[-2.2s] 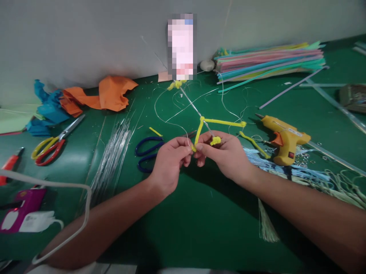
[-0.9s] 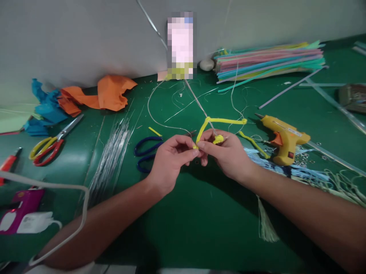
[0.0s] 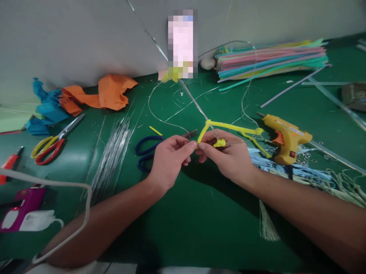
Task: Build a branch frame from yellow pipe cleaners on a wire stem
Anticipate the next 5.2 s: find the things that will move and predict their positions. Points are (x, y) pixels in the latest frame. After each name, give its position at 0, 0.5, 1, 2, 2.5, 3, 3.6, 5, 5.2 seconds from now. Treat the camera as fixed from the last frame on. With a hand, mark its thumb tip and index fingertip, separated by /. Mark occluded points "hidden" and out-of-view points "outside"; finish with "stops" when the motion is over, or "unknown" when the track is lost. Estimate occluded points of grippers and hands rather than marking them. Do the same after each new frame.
wire frame with yellow pipe cleaner branches: (207, 121) (200, 129) (203, 117) (210, 116) (206, 113) (207, 112) (208, 122) (208, 113) (206, 115)
left hand: (198, 142)/(191, 148) (196, 148)/(193, 151) (201, 148)/(194, 151) (198, 150)/(194, 147) (198, 147)/(197, 147) (195, 145)/(196, 143) (200, 145)/(195, 146) stops
right hand: (195, 146)/(201, 146) (196, 149)/(198, 151) (193, 145)/(201, 143) (195, 144)/(202, 144) (199, 140)/(204, 141) (199, 140)/(204, 140) (197, 144)/(204, 144) (197, 140)/(202, 143) (197, 141)/(201, 142)

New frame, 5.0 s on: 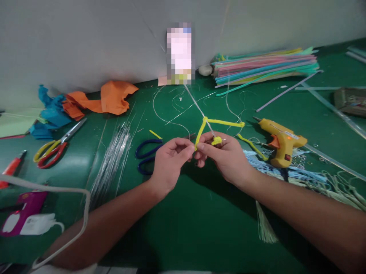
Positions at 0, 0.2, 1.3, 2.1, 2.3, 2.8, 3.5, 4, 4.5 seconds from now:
wire frame with yellow pipe cleaner branches: (204, 118) (202, 120) (197, 131) stops
blue-handled scissors: (149, 153) (149, 153) (168, 145) (160, 173) (171, 166) (182, 176) (187, 166) (184, 167) (181, 157)
left hand: (195, 147)/(193, 149) (198, 148)/(193, 149) (167, 148)/(167, 146) (161, 176)/(157, 179) (176, 168)/(173, 167) (189, 167)/(190, 167) (194, 162)/(190, 162) (192, 158)/(187, 161) (187, 152)/(181, 150)
right hand: (195, 144)/(200, 147) (194, 145)/(198, 145) (200, 163)/(198, 162) (196, 155)/(196, 157) (194, 156)/(194, 159) (192, 159)/(192, 160) (192, 155)/(187, 142) (210, 134)/(207, 126) (186, 165)/(198, 173)

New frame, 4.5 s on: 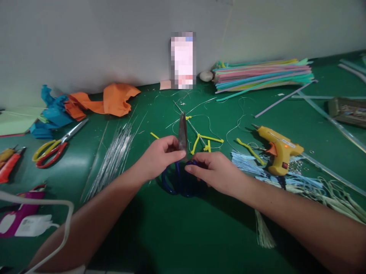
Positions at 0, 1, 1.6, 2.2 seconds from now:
blue-handled scissors: (182, 160) (186, 164) (190, 158) (158, 157)
left hand: (187, 155)/(182, 153) (193, 158)/(185, 159) (190, 150)/(186, 159) (167, 146)/(161, 154)
right hand: (186, 168)/(198, 176) (185, 168)/(190, 164) (190, 157)/(196, 154) (200, 153)/(201, 148)

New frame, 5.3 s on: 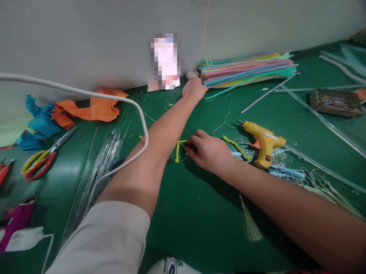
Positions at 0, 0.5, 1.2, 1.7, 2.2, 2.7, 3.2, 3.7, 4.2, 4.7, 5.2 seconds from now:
long yellow pipe cleaner: hidden hidden hidden hidden hidden hidden (195, 89) (151, 107) (184, 117) (185, 141) (165, 170)
left hand: (205, 90)/(206, 89) (209, 80)/(208, 81) (212, 85)/(211, 87) (212, 89)/(211, 89) (212, 89)/(213, 89) (210, 93)/(209, 94) (160, 90)/(156, 90) (78, 68)/(74, 70) (111, 50)/(114, 57) (221, 273)/outside (160, 174)/(163, 166)
right hand: (189, 147)/(190, 146) (189, 147)/(190, 147) (189, 147)/(190, 147) (185, 147)/(179, 144) (221, 96)/(235, 72) (226, 90)/(227, 79) (228, 91)/(225, 79) (218, 71)/(221, 61) (179, 129)/(170, 139) (190, 142)/(183, 155) (174, 169)/(173, 168)

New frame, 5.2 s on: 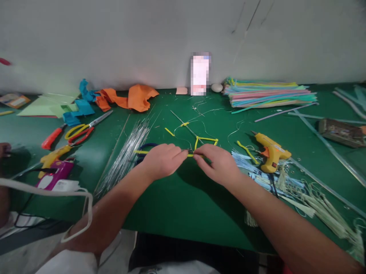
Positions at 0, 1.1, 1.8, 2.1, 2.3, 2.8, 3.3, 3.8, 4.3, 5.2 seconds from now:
wire frame with yellow pipe cleaner branches: (197, 137) (208, 129) (224, 142) (209, 152) (210, 152) (204, 142) (203, 140) (202, 142) (203, 145) (207, 139)
long yellow pipe cleaner: (188, 155) (157, 129) (160, 136) (184, 147) (183, 148) (179, 143) (176, 140) (177, 140) (176, 138) (146, 121)
left hand: (184, 157)/(186, 152) (159, 132)/(163, 132) (169, 133)/(176, 124) (193, 141)/(197, 146) (195, 147)/(195, 147) (188, 142)/(189, 138) (185, 142)/(187, 136) (185, 139)/(186, 135) (179, 136)/(188, 141) (161, 120)/(166, 117)
right hand: (196, 155)/(193, 156) (220, 133)/(221, 130) (236, 130)/(232, 129) (218, 137)/(211, 136) (218, 130)/(215, 122) (215, 134)/(212, 139) (215, 136)/(210, 137) (203, 148)/(200, 148) (200, 149)/(200, 152) (211, 137)/(204, 145)

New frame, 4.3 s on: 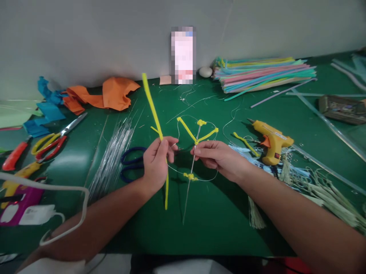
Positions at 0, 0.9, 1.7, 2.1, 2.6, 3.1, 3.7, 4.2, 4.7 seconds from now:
wire frame with yellow pipe cleaner branches: (196, 144) (201, 137) (202, 139) (202, 137) (200, 136) (191, 134) (191, 134) (192, 137) (196, 141)
long yellow pipe cleaner: (162, 141) (117, 125) (162, 138) (171, 142) (168, 141) (163, 140) (162, 140) (160, 138) (164, 145)
left hand: (166, 138)/(177, 143) (139, 122)/(144, 117) (175, 139)/(170, 136) (175, 138)/(171, 135) (176, 138)/(167, 138) (174, 137)/(166, 138) (174, 138)/(166, 138) (170, 139)/(172, 138) (178, 147)/(181, 148)
right hand: (192, 150)/(192, 154) (204, 134)/(197, 144) (199, 144)/(199, 145) (202, 139)/(198, 144) (203, 136)/(197, 140) (206, 133)/(198, 136) (201, 146)/(200, 149) (208, 146)/(206, 147) (201, 152)/(199, 153)

